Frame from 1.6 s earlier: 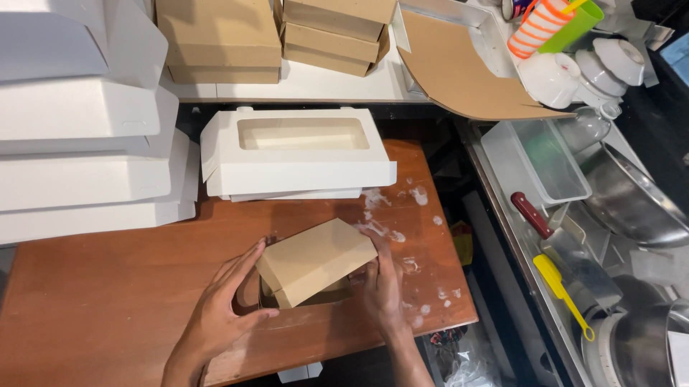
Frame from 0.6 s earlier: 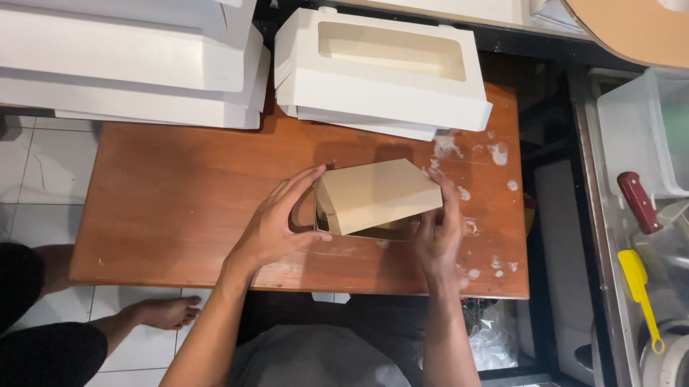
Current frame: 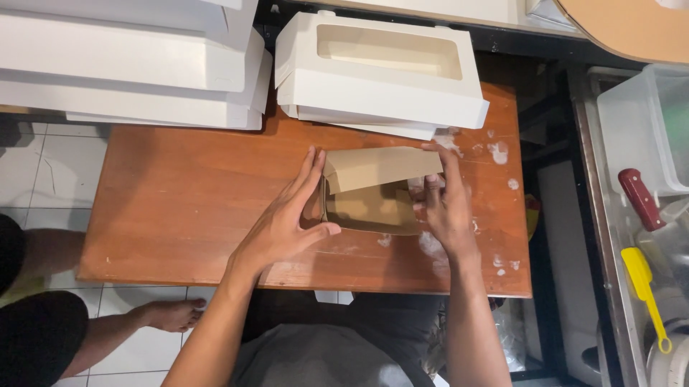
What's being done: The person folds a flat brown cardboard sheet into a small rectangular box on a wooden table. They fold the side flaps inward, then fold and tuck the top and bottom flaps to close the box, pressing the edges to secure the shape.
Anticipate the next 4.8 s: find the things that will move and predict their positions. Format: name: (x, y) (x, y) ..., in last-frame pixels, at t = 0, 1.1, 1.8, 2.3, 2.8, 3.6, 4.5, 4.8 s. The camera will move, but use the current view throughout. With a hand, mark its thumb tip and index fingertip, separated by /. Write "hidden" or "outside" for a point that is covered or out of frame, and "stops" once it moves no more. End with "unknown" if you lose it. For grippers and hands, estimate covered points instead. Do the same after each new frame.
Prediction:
small brown cardboard box: (379, 190) (371, 194) (368, 188) (369, 188) (368, 192) (366, 187) stops
left hand: (339, 233)/(322, 153) (335, 180)/(335, 157) (324, 175)/(337, 152) (320, 180)/(338, 161) (326, 208)/(332, 166) (313, 222)/(317, 151) (317, 219)/(330, 175) (317, 216)/(328, 175)
right hand: (431, 174)/(422, 150) (387, 233)/(422, 177) (412, 202)/(420, 181) (420, 211)/(421, 190) (421, 216)/(420, 199) (420, 217)/(417, 201) (407, 231)/(411, 209) (404, 236)/(411, 211)

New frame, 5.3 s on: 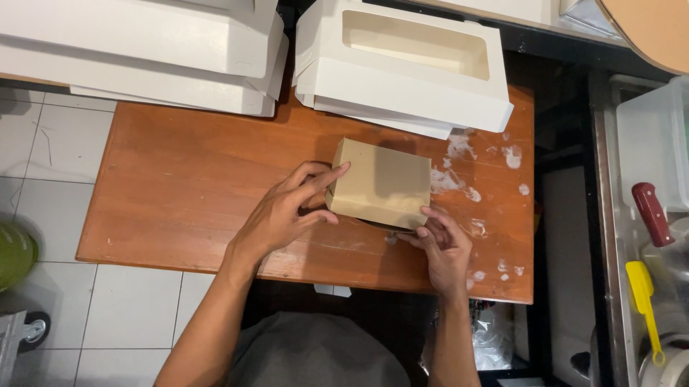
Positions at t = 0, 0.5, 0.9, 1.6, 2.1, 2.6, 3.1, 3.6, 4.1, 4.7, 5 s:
small brown cardboard box: (380, 185) (381, 183) (379, 182) (378, 179) (386, 188) (396, 185) (394, 183) (396, 179) (392, 171) (389, 168) (387, 173)
left hand: (339, 223)/(346, 170) (339, 230)/(344, 160) (338, 210)/(341, 159) (351, 213)/(341, 156) (368, 228)/(347, 166) (350, 209)/(346, 182) (350, 213)/(347, 196) (362, 214)/(347, 196) (351, 205)/(345, 189) (349, 204)/(337, 182) (364, 219)/(341, 205)
right hand: (421, 230)/(425, 211) (422, 224)/(432, 205) (410, 232)/(425, 209) (413, 223)/(426, 201) (420, 228)/(419, 211) (429, 221)/(429, 206) (428, 219)/(429, 200) (438, 212)/(442, 197) (440, 212)/(444, 193) (441, 210)/(447, 191) (432, 213)/(450, 190)

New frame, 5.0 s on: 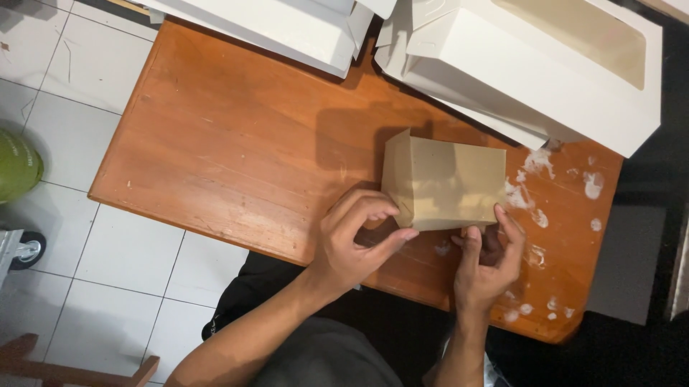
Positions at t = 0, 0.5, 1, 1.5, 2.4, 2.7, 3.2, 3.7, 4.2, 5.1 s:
small brown cardboard box: (446, 182) (442, 192) (444, 197) (442, 197) (457, 187) (459, 186) (457, 182) (450, 180) (440, 176) (438, 175)
left hand: (419, 228)/(399, 209) (384, 209)/(398, 195) (372, 210)/(400, 201) (393, 210)/(404, 201) (399, 228)/(430, 206) (411, 225)/(424, 197) (408, 219)/(423, 192) (402, 207)/(418, 189) (394, 199)/(415, 169) (380, 215)/(413, 170)
right hand: (477, 231)/(502, 212) (398, 252)/(486, 198) (399, 237)/(478, 198) (409, 242)/(476, 197) (399, 228)/(485, 200) (397, 228)/(482, 198) (393, 230)/(475, 193) (388, 224)/(471, 189) (402, 210)/(463, 186) (395, 218)/(455, 189)

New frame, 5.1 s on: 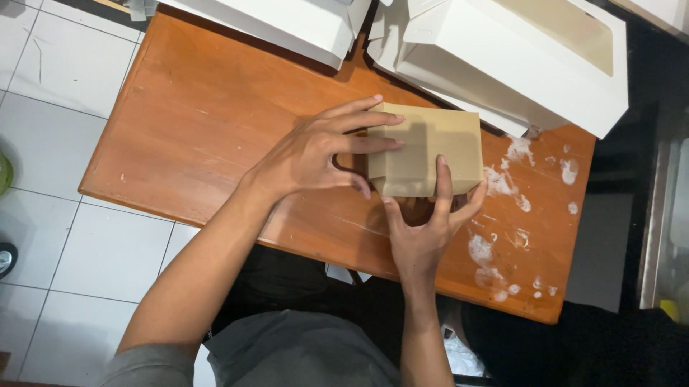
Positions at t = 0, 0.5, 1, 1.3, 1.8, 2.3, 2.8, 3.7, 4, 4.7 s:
small brown cardboard box: (424, 151) (422, 142) (431, 140) (433, 140) (440, 141) (442, 140) (439, 141) (435, 140) (436, 138) (428, 143)
left hand: (370, 192)/(401, 144) (365, 142)/(398, 132) (377, 156)/(388, 131) (375, 155)/(391, 123) (391, 150)/(404, 144) (405, 157)/(409, 153) (393, 147)/(404, 156) (389, 151)/(392, 140) (389, 145)/(389, 118) (382, 137)/(397, 112)
right hand: (385, 195)/(440, 163) (458, 196)/(465, 174) (445, 191)/(463, 176) (446, 193)/(456, 184) (453, 191)/(455, 169) (440, 181)/(440, 170) (447, 188)/(438, 169) (453, 186)/(452, 165) (459, 186)/(453, 165) (453, 185)/(452, 166)

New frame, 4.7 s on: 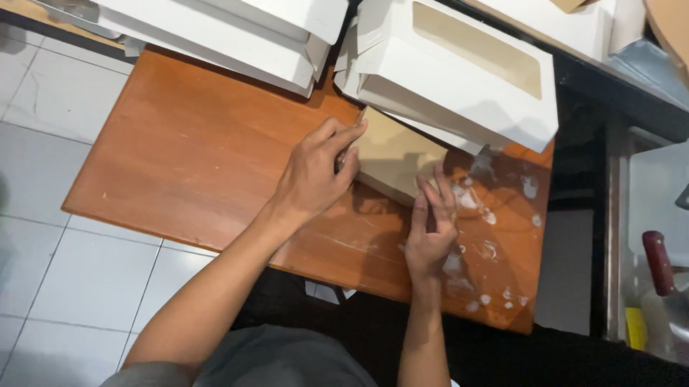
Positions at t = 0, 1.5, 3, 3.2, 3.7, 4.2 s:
small brown cardboard box: (396, 157) (408, 167) (397, 178) (397, 180) (399, 180) (404, 180)
left hand: (354, 152)/(367, 130) (364, 167)/(375, 127) (361, 143)/(371, 121) (362, 144)/(373, 118) (381, 184)/(383, 114) (390, 224)/(394, 125)
right hand: (421, 196)/(419, 178) (430, 195)/(467, 173) (375, 227)/(459, 168) (376, 222)/(456, 169) (385, 219)/(461, 168) (392, 218)/(465, 162)

